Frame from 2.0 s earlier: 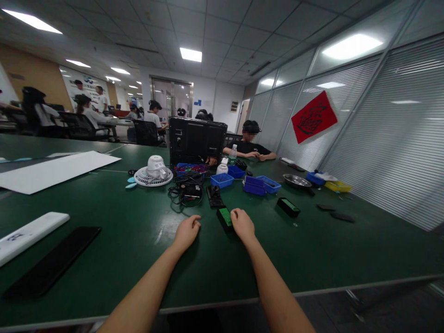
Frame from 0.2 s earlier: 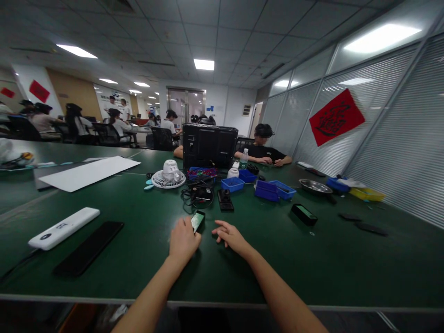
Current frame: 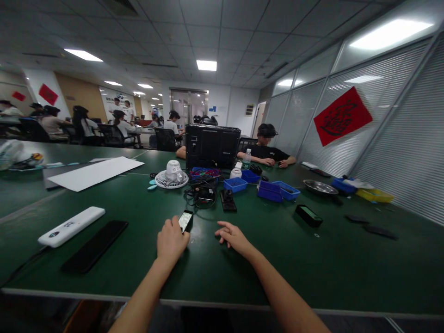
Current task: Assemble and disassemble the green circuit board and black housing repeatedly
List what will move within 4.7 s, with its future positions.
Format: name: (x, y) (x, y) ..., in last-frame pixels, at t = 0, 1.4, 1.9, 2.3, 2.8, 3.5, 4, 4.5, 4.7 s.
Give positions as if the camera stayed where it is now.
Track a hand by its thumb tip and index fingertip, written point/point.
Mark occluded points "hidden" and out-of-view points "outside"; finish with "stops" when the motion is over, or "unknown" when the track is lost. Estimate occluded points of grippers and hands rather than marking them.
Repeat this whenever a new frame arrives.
green circuit board: (185, 221) (187, 222) (228, 226) (231, 225) hidden hidden hidden hidden (269, 224)
black plastic housing: (187, 223) (188, 224) (228, 230) (229, 226) (254, 221) (265, 223) (267, 219) (254, 211) (244, 220)
left hand: (184, 231)/(177, 219) (191, 235)/(182, 229) (230, 248)/(223, 232) (221, 238)/(223, 229) stops
right hand: (220, 233)/(217, 224) (238, 220)/(235, 217) (235, 219)/(234, 217) (231, 230)/(233, 219) (255, 219)/(259, 216) (270, 217)/(269, 220) (266, 221)/(272, 225) (255, 219)/(261, 208) (247, 226)/(248, 213)

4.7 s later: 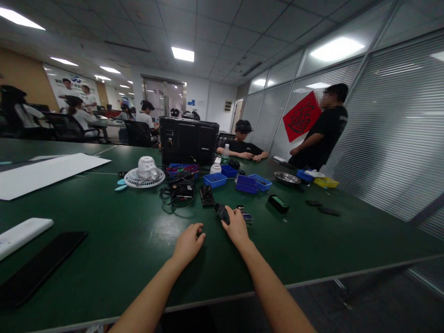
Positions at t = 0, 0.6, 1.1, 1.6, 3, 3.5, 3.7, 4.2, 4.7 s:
green circuit board: (245, 215) (245, 215) (235, 213) (232, 213) (222, 213) (224, 214) (221, 215) (209, 217) (169, 219)
black plastic housing: (223, 214) (216, 214) (220, 218) (221, 217) (220, 215) (221, 217) (219, 219) (210, 220) (173, 222)
left hand: (202, 235)/(203, 226) (203, 235)/(203, 227) (205, 234)/(206, 224) (222, 230)/(224, 226) (222, 230)/(221, 220) (221, 233)/(220, 219) (223, 230)/(218, 217) (211, 224)/(206, 213) (170, 225)/(165, 222)
right hand: (225, 220)/(226, 206) (222, 217)/(221, 211) (237, 216)/(240, 212) (234, 217)/(238, 218) (223, 219)/(225, 212) (227, 218)/(228, 212) (223, 217)/(225, 215) (217, 219)/(214, 218) (216, 221)/(213, 223)

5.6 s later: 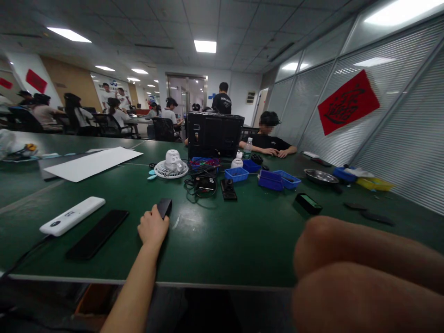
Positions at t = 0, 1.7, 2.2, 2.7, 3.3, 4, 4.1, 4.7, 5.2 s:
green circuit board: hidden (163, 200) (170, 205) (176, 206) (215, 212) (247, 214) (247, 214) (269, 209) (268, 209)
black plastic housing: (164, 208) (166, 205) (171, 208) (176, 209) (215, 215) (246, 217) (246, 217) (267, 210) (265, 209)
left hand: (166, 216)/(156, 207) (167, 215)/(161, 206) (175, 215)/(164, 203) (180, 217)/(170, 206) (219, 224)/(212, 214) (236, 223)/(232, 205) (227, 217)/(225, 203) (219, 217)/(219, 209) (219, 217)/(220, 211)

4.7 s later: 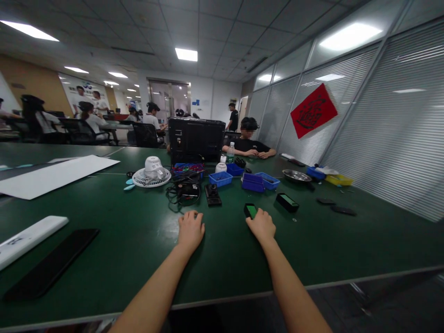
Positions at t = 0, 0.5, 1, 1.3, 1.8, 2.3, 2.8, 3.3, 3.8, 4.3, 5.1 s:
green circuit board: (252, 211) (250, 211) (243, 212) (238, 217) (236, 216) (240, 217) (245, 217) (245, 217) (242, 211) (251, 214) (245, 214)
black plastic housing: (250, 213) (248, 212) (243, 212) (242, 212) (240, 212) (245, 211) (255, 202) (222, 220) (224, 223) stops
left hand: (202, 224)/(203, 216) (203, 224)/(204, 217) (203, 224)/(203, 218) (203, 224)/(203, 218) (204, 225)/(205, 219) (204, 225)/(205, 219) (206, 225)/(206, 217) (216, 229)/(217, 213) (216, 231)/(218, 216) (217, 235)/(218, 221) (226, 240)/(219, 212)
right hand: (249, 216)/(258, 211) (249, 216)/(256, 214) (240, 215)/(249, 210) (239, 215)/(247, 216) (240, 216)/(247, 214) (245, 217)/(248, 209) (252, 209)/(261, 202) (229, 219)/(229, 220) (245, 210)/(245, 214) (250, 219)/(257, 221) (249, 212)/(255, 210)

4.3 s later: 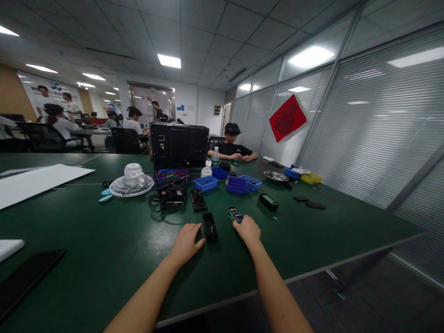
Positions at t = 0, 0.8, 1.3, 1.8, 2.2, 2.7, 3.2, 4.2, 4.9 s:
green circuit board: (235, 216) (230, 216) (225, 217) (223, 210) (210, 214) (210, 214) (209, 217) (196, 222) (143, 230)
black plastic housing: (210, 228) (209, 228) (210, 227) (210, 225) (206, 221) (206, 220) (206, 221) (196, 227) (145, 233)
left hand: (203, 240)/(203, 226) (212, 244)/(204, 216) (206, 240)/(205, 238) (207, 238)/(204, 237) (208, 238)/(206, 234) (207, 237)/(207, 235) (206, 236)/(206, 236) (201, 233)/(193, 216) (142, 240)/(134, 220)
right hand: (235, 221)/(242, 222) (234, 214)/(239, 211) (230, 219)/(230, 217) (226, 212)/(230, 213) (211, 219)/(214, 217) (211, 221)/(215, 219) (209, 223)/(214, 221) (205, 223)/(201, 226) (205, 227)/(204, 231)

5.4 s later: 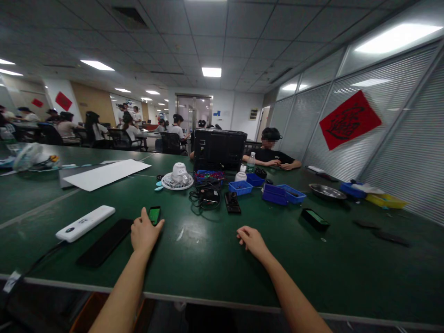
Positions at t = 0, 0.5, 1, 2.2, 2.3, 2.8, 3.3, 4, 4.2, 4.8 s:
green circuit board: (154, 216) (185, 222) (231, 227) (269, 223) (273, 224) (274, 225) (271, 225) (260, 226) hidden hidden
black plastic housing: (155, 217) (186, 224) (232, 231) (266, 225) (270, 226) (272, 228) (269, 224) (265, 225) (269, 225) (263, 225)
left hand: (160, 219)/(142, 209) (187, 230)/(179, 223) (235, 246)/(228, 225) (224, 229)/(225, 228) stops
right hand: (239, 231)/(237, 236) (241, 229)/(239, 233) (245, 224)/(242, 224) (267, 230)/(273, 220) (269, 229)/(278, 220) (272, 229)/(278, 231) (270, 231)/(278, 229) (264, 230)/(272, 223) (270, 231)/(278, 222) (262, 230)/(272, 221)

